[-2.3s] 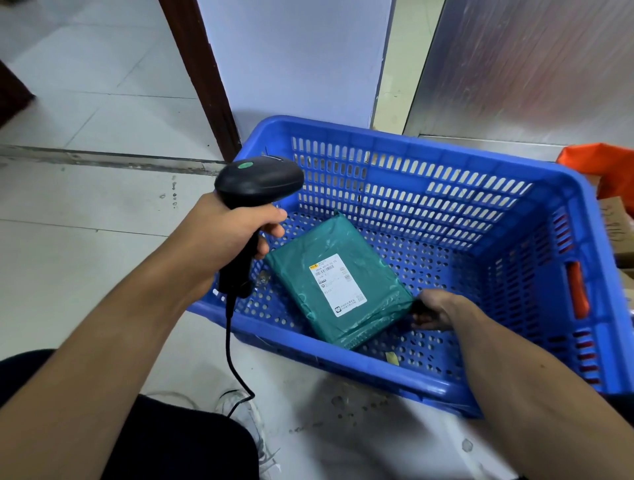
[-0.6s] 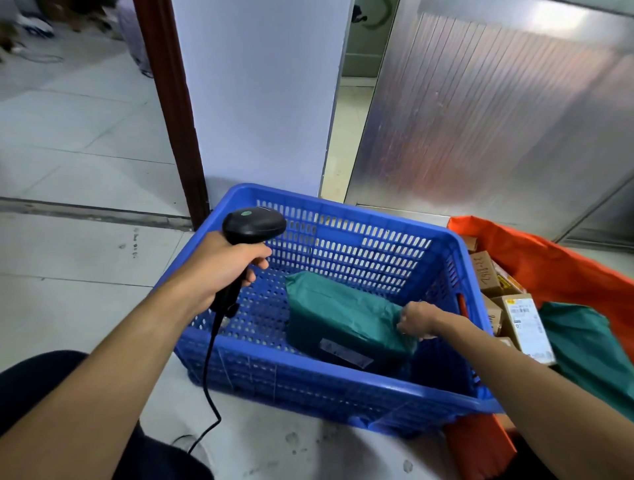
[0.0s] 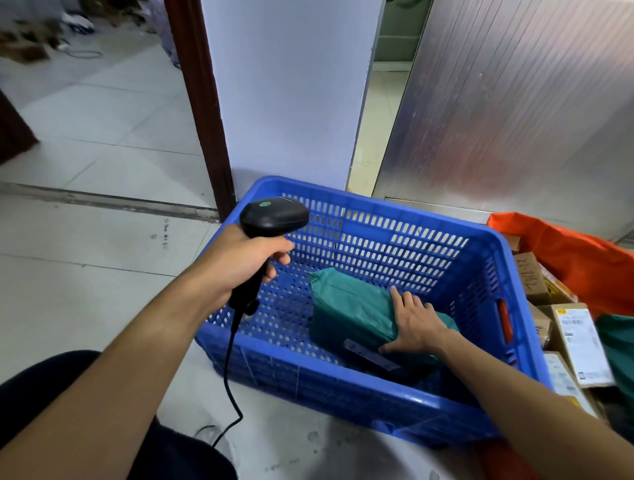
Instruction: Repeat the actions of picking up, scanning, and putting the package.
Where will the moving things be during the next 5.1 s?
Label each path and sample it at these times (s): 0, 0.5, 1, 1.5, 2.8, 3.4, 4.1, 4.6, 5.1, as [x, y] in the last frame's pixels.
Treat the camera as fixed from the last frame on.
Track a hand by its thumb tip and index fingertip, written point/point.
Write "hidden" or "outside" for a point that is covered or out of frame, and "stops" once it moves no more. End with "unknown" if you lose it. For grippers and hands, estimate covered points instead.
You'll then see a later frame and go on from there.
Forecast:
green plastic mailer package with white label: [371, 329] [390, 320] [522, 281] outside outside outside outside outside outside
black corded barcode scanner: [263, 243] [268, 246] [310, 271] [374, 326] [401, 350] [404, 347] [418, 356] [482, 350] [530, 359]
left hand: [288, 242]/[289, 246] [294, 244]/[295, 250] [351, 264]/[346, 274] [437, 328]/[409, 338] [464, 351]/[423, 374] [461, 346]/[429, 373] [485, 361]/[454, 376] [549, 367]/[522, 371] [625, 413]/[550, 375]
right hand: [377, 350]/[393, 285] [394, 339]/[405, 272] [491, 287]/[567, 243] [618, 317]/outside outside outside outside outside outside

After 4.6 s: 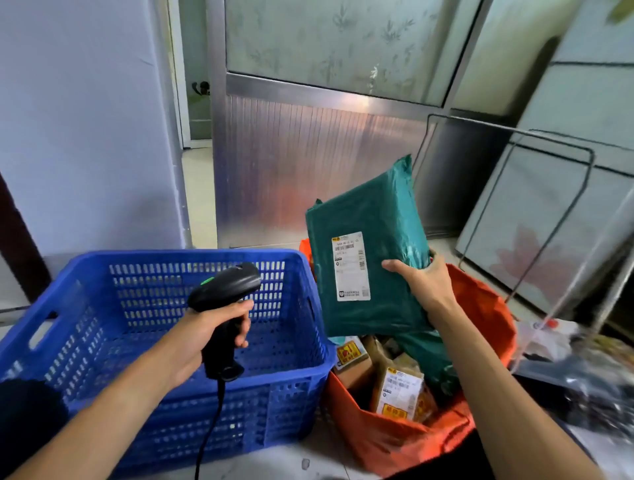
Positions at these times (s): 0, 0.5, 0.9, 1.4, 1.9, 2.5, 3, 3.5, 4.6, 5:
green plastic mailer package with white label: [369, 255] [403, 311] [399, 315] [398, 320] [406, 317] [406, 317] [406, 317] [406, 317] hidden hidden
black corded barcode scanner: [223, 312] [247, 306] [251, 308] [279, 310] [279, 311] [245, 295] [200, 287] [98, 282] outside outside
left hand: [258, 307]/[252, 317] [280, 312]/[274, 315] [284, 312]/[277, 316] [313, 312]/[303, 318] [305, 311]/[301, 318] [272, 293]/[271, 297] [224, 281]/[225, 285] [130, 265]/[132, 273] outside outside
right hand: [382, 261]/[416, 249] [413, 298]/[421, 305] [414, 288]/[427, 298] [419, 301]/[427, 296] [381, 320]/[388, 300] [339, 303]/[343, 288] [219, 296]/[215, 308] [86, 292]/[89, 296] outside outside

